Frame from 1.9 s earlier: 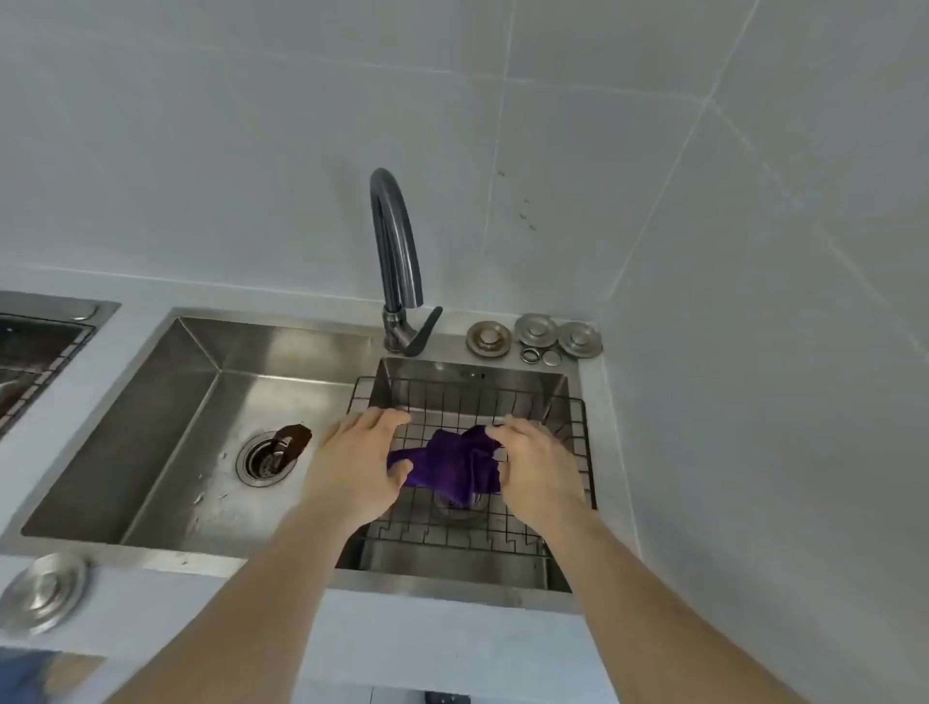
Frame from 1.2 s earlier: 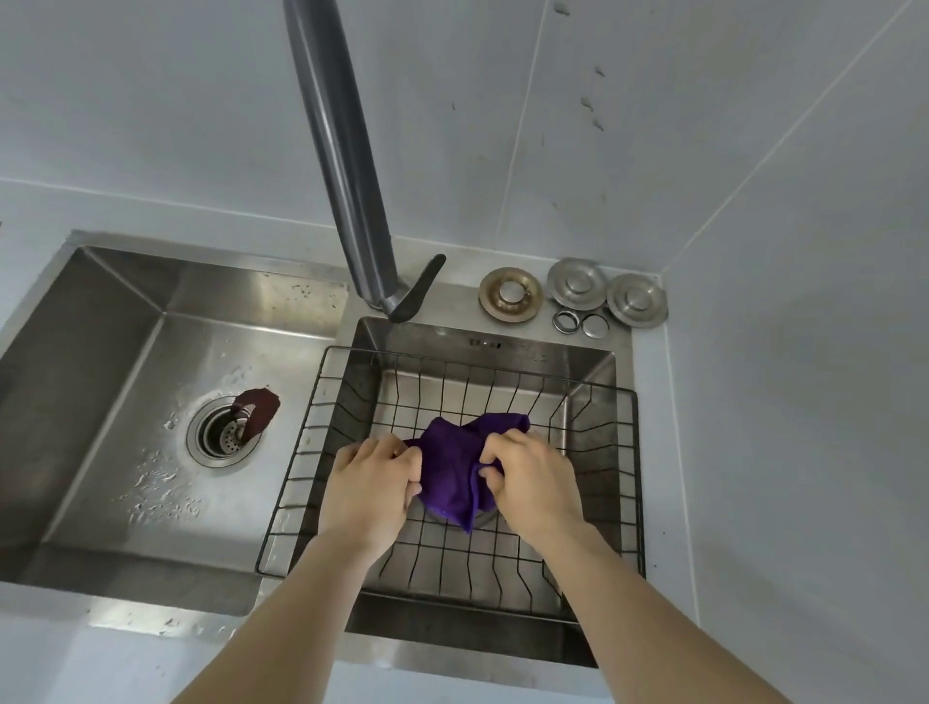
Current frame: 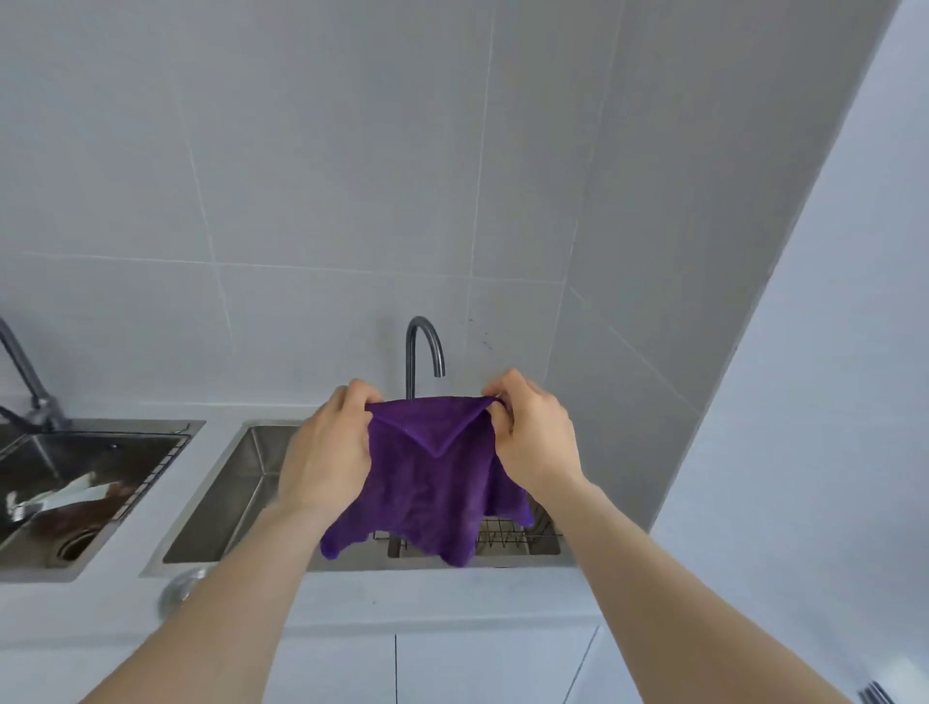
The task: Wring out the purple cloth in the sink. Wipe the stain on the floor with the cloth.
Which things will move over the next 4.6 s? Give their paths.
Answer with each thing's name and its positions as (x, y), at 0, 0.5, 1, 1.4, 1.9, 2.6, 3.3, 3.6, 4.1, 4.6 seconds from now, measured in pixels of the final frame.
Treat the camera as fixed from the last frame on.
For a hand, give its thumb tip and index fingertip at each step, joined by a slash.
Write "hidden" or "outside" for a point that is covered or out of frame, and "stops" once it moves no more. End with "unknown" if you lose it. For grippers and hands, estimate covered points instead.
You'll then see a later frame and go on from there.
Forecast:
purple cloth: (433, 476) (457, 596) outside outside outside outside outside outside outside outside
left hand: (359, 416)/(371, 407) (382, 462)/(379, 459) (569, 643)/(566, 631) outside outside outside outside outside outside outside
right hand: (499, 404)/(490, 397) (574, 466)/(555, 458) (781, 629)/(751, 612) outside outside outside outside outside outside outside

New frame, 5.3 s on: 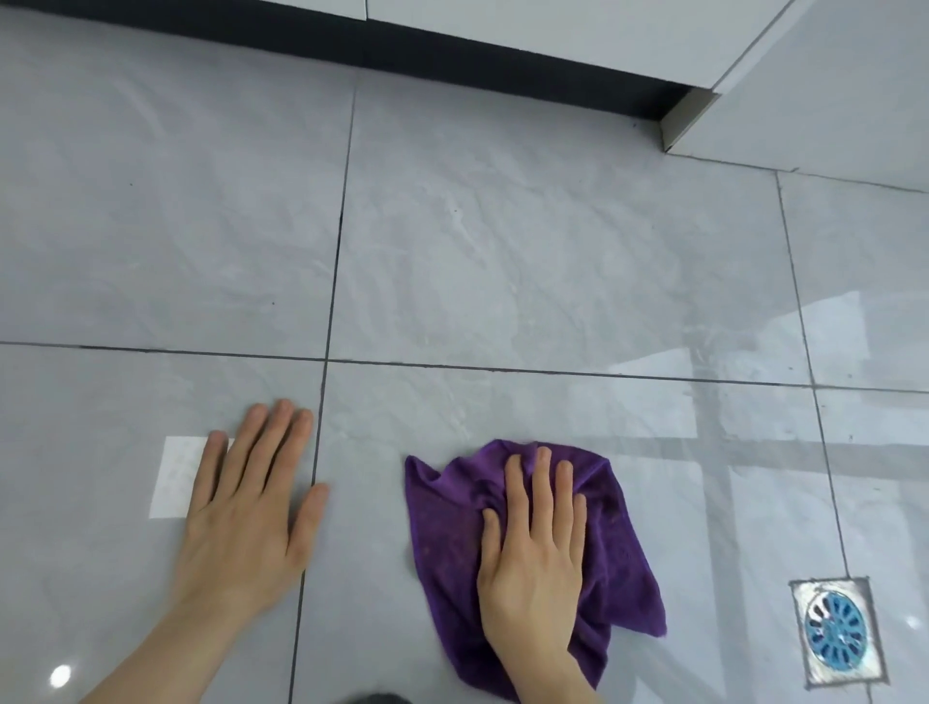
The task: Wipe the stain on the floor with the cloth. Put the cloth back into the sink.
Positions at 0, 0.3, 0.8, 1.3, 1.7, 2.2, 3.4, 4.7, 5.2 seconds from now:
purple cloth: (525, 559) (513, 573) (488, 562) (450, 403) (457, 528) (464, 574) (484, 326) (477, 502) (478, 444)
left hand: (314, 486)/(293, 417) (315, 487)/(292, 418) (317, 487)/(295, 418) (314, 485)/(291, 416) (315, 484)/(294, 415) (289, 486)/(267, 418) (317, 485)/(294, 416) (441, 496)/(454, 462) (420, 444)/(427, 389)
right hand: (494, 512)/(518, 466) (503, 493)/(503, 509) (424, 608)/(460, 529) (414, 411)/(431, 365) (463, 543)/(461, 519) (423, 554)/(475, 504) (444, 325)/(454, 296) (502, 520)/(504, 471) (555, 461)/(535, 442)

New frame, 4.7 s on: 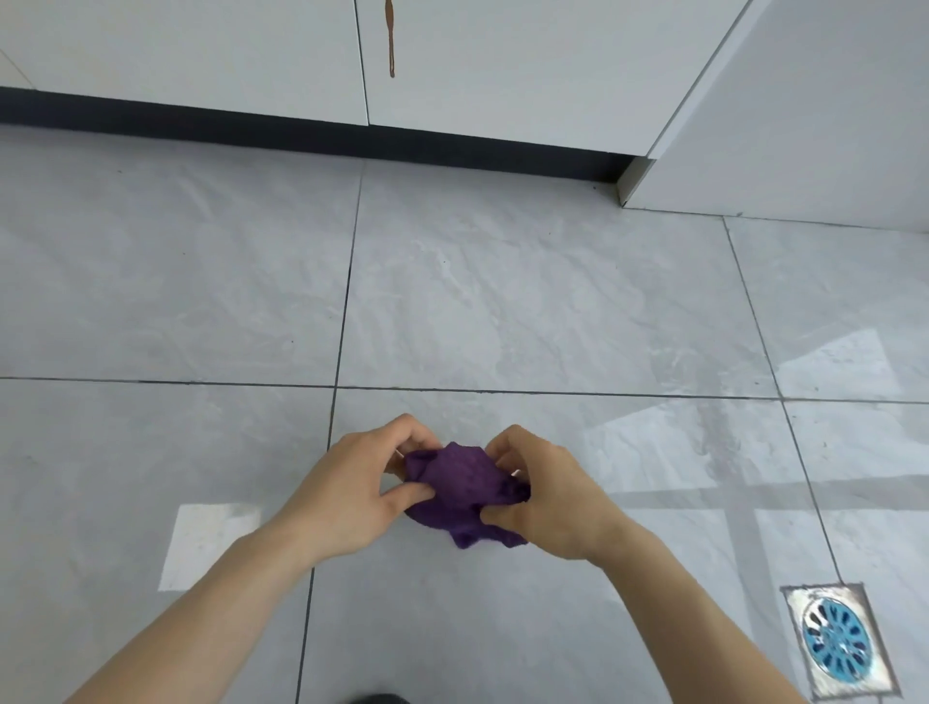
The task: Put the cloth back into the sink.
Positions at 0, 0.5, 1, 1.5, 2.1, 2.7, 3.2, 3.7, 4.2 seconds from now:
purple cloth: (463, 494) (461, 440) (804, 300) hidden hidden hidden hidden hidden hidden
left hand: (431, 489)/(441, 456) (413, 444)/(416, 394) unknown
right hand: (486, 512)/(486, 467) (528, 453)/(509, 437) outside unknown

